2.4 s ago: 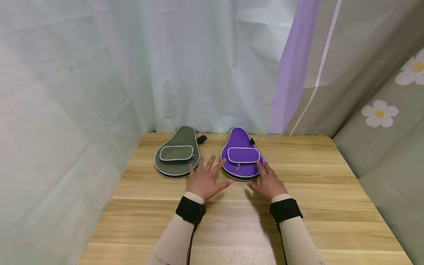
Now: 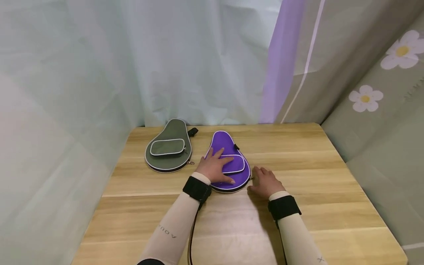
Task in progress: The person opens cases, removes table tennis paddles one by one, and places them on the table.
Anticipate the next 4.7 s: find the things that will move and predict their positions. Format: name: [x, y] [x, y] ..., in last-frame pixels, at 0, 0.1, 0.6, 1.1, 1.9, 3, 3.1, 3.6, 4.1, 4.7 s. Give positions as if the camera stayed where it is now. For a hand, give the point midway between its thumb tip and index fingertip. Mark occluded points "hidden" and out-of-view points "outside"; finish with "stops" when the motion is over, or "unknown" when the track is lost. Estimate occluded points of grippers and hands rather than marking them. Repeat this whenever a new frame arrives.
purple paddle case: [227, 163] [226, 163] [227, 170] [227, 171] [229, 172] [231, 171] [231, 171] stops
left hand: [227, 169] [227, 171] [227, 180] [224, 183] [229, 180] [226, 183] [223, 184] [227, 185] [235, 182] [240, 179]
right hand: [245, 177] [245, 177] [244, 180] [247, 187] [247, 191] [251, 194] [251, 194] [252, 192] [253, 193] [254, 189]

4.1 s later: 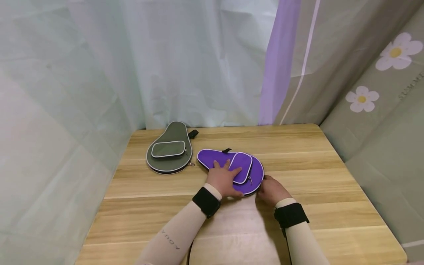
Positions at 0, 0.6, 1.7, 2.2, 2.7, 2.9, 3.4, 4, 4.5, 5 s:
left hand: [235, 182] [241, 180] [229, 177] [231, 175] [228, 176] [227, 179] [224, 185] [228, 184] [231, 183] [234, 182]
right hand: [254, 193] [255, 190] [257, 191] [256, 194] [254, 192] [253, 190] [252, 182] [250, 187] [248, 194] [246, 196]

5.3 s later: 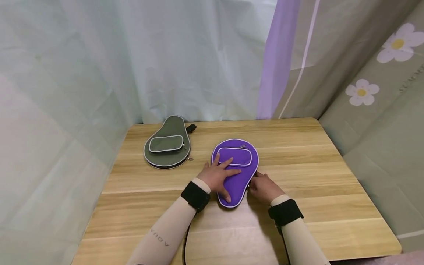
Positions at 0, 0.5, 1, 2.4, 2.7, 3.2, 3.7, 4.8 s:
right hand: [244, 191] [244, 195] [242, 201] [234, 213] [234, 213] [236, 212] [233, 211] [220, 205]

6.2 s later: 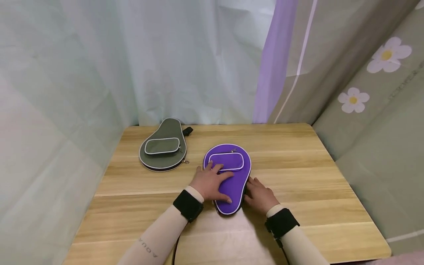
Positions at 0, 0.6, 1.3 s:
left hand: [227, 188] [241, 196] [234, 192]

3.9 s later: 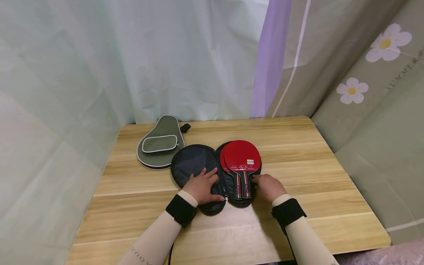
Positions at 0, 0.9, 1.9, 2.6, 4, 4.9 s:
red paddle with white sticker: [242, 162] [243, 161] [241, 160] [252, 155] [301, 140] [303, 138]
left hand: [214, 189] [221, 183] stops
right hand: [247, 184] [237, 188] [244, 185] [254, 179] [295, 158] [294, 158]

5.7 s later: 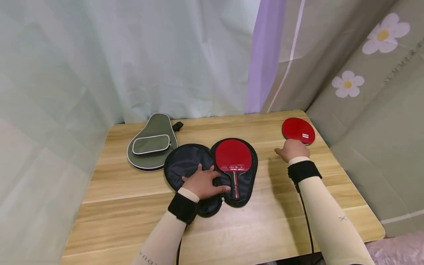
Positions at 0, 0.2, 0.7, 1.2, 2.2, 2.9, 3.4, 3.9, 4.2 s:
plain red paddle: [234, 161] [234, 161] [234, 161] [234, 161] [233, 160] [236, 158] [254, 145] [265, 134] [264, 135]
right hand: [275, 155] [262, 161] [242, 172] [230, 180] [227, 183] [237, 179] [254, 166] [266, 152] [264, 155]

